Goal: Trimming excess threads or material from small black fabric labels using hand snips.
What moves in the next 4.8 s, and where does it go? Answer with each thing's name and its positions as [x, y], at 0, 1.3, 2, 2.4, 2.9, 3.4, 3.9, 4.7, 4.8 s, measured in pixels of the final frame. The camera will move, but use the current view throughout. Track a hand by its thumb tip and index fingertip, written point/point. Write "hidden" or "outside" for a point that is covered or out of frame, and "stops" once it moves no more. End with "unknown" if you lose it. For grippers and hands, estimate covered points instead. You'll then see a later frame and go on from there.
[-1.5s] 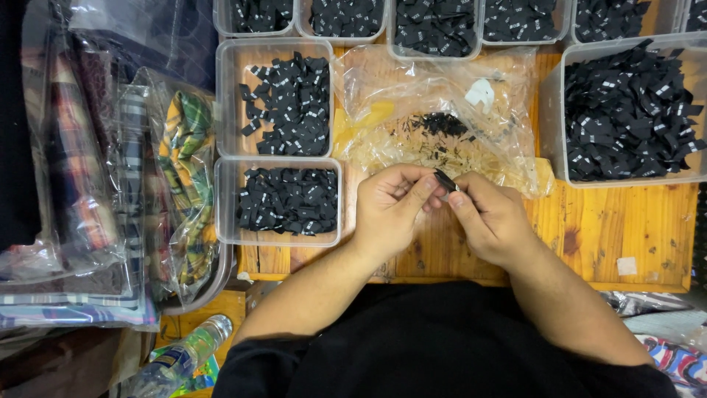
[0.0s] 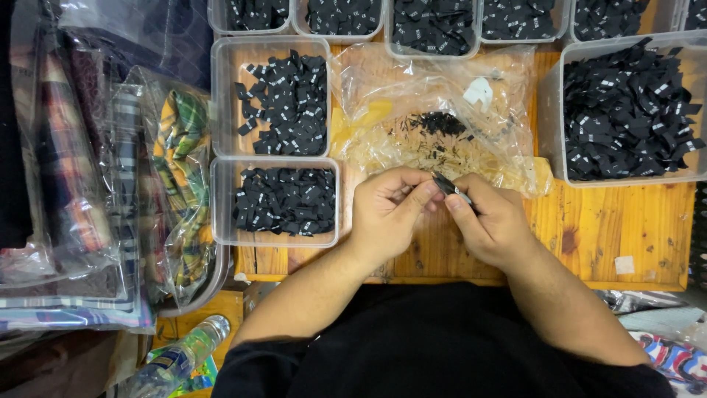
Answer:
black metal thread snips: [453, 190] [452, 177] [477, 181] [467, 189] [472, 188] [475, 183] stops
small black fabric label: [434, 179] [438, 177] [428, 170] [438, 172] [440, 181] [440, 182] [436, 180] [441, 191] [442, 192]
left hand: [433, 183]/[438, 181] [434, 181]/[439, 177] [414, 172]/[432, 162] [417, 178]/[435, 159] [429, 172]/[445, 162] [437, 182]/[435, 165] [444, 185]/[436, 161] [450, 197]/[451, 176] [450, 198]/[452, 181]
right hand: [454, 191]/[448, 202] [458, 182]/[449, 193] [456, 184]/[458, 176] [434, 193]/[450, 174] [443, 186]/[446, 179] [451, 189]/[451, 181] [452, 189]/[452, 181] [456, 193]/[455, 188] [458, 192]/[458, 187]

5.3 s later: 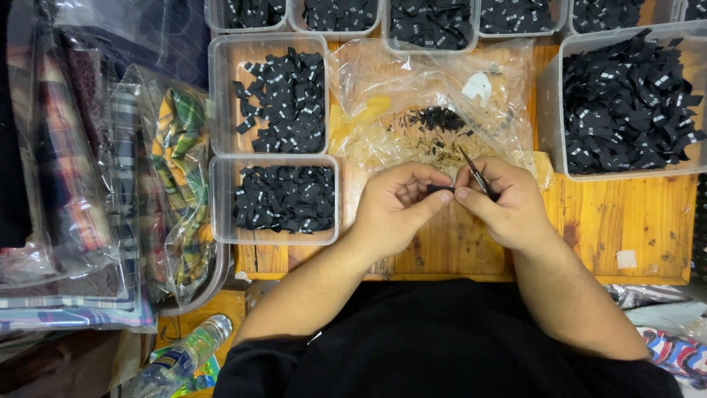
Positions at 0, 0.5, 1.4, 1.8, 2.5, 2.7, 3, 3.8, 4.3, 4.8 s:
black metal thread snips: [478, 177] [483, 175] [454, 177] [454, 184] stops
small black fabric label: [440, 189] [445, 190] [429, 176] stops
left hand: [451, 196]/[448, 178] [456, 195]/[456, 182] [425, 177]/[424, 163] stops
right hand: [458, 187]/[457, 182] [460, 186]/[460, 185] [458, 178]/[448, 183] [453, 185]/[445, 193] [446, 180]/[443, 191] stops

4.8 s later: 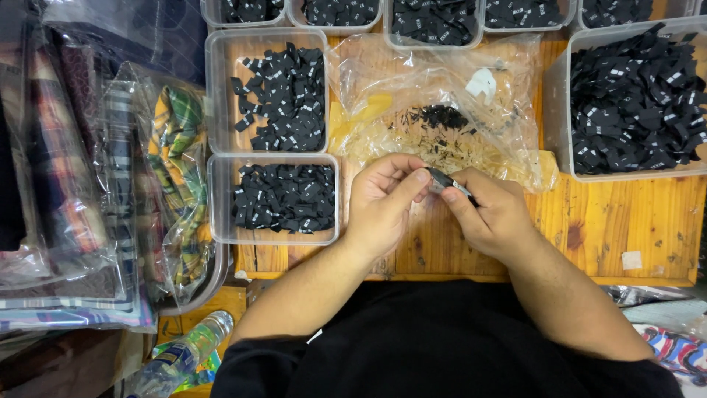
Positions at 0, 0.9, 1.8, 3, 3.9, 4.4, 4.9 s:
black metal thread snips: [454, 185] [460, 168] [478, 174] [494, 170] outside outside hidden
small black fabric label: [429, 171] [429, 166] [453, 182] [449, 184] hidden hidden hidden
left hand: [424, 173]/[424, 165] [420, 167]/[428, 165] [446, 186]/[452, 172] [447, 190]/[449, 170] [458, 202]/[468, 197] [454, 203]/[463, 192] [465, 208]/[471, 196]
right hand: [449, 183]/[447, 194] [468, 172]/[452, 186] [460, 182]/[452, 179] [466, 180]/[464, 177] outside outside outside

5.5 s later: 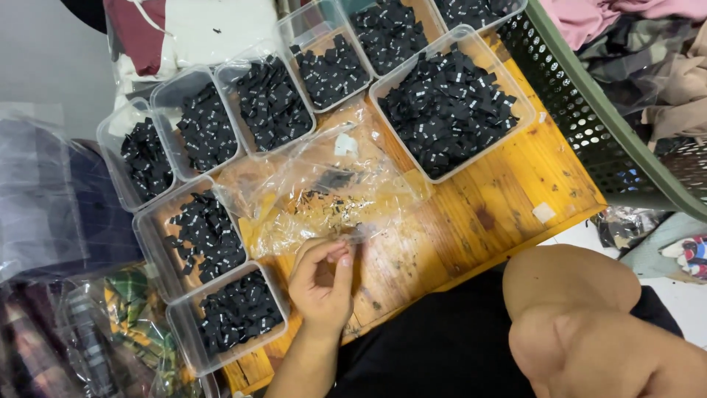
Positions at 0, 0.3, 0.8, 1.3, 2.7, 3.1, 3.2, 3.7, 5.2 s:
black metal thread snips: hidden hidden [449, 129] [460, 122] hidden hidden [454, 236] [379, 207] [344, 235]
small black fabric label: hidden hidden hidden hidden [332, 243] [327, 243] [327, 244] [333, 237] [314, 244]
left hand: [347, 252]/[345, 243] [344, 253]/[341, 244] [344, 251]/[344, 243] [344, 252]/[343, 245] [335, 246]/[320, 233] [331, 250]/[305, 232] [330, 251]/[305, 235] [319, 242]/[305, 230] [310, 243]/[309, 235]
right hand: [563, 336]/[590, 355] [566, 272]/[581, 274] [453, 164]/[467, 143] [437, 152]/[468, 142] unknown

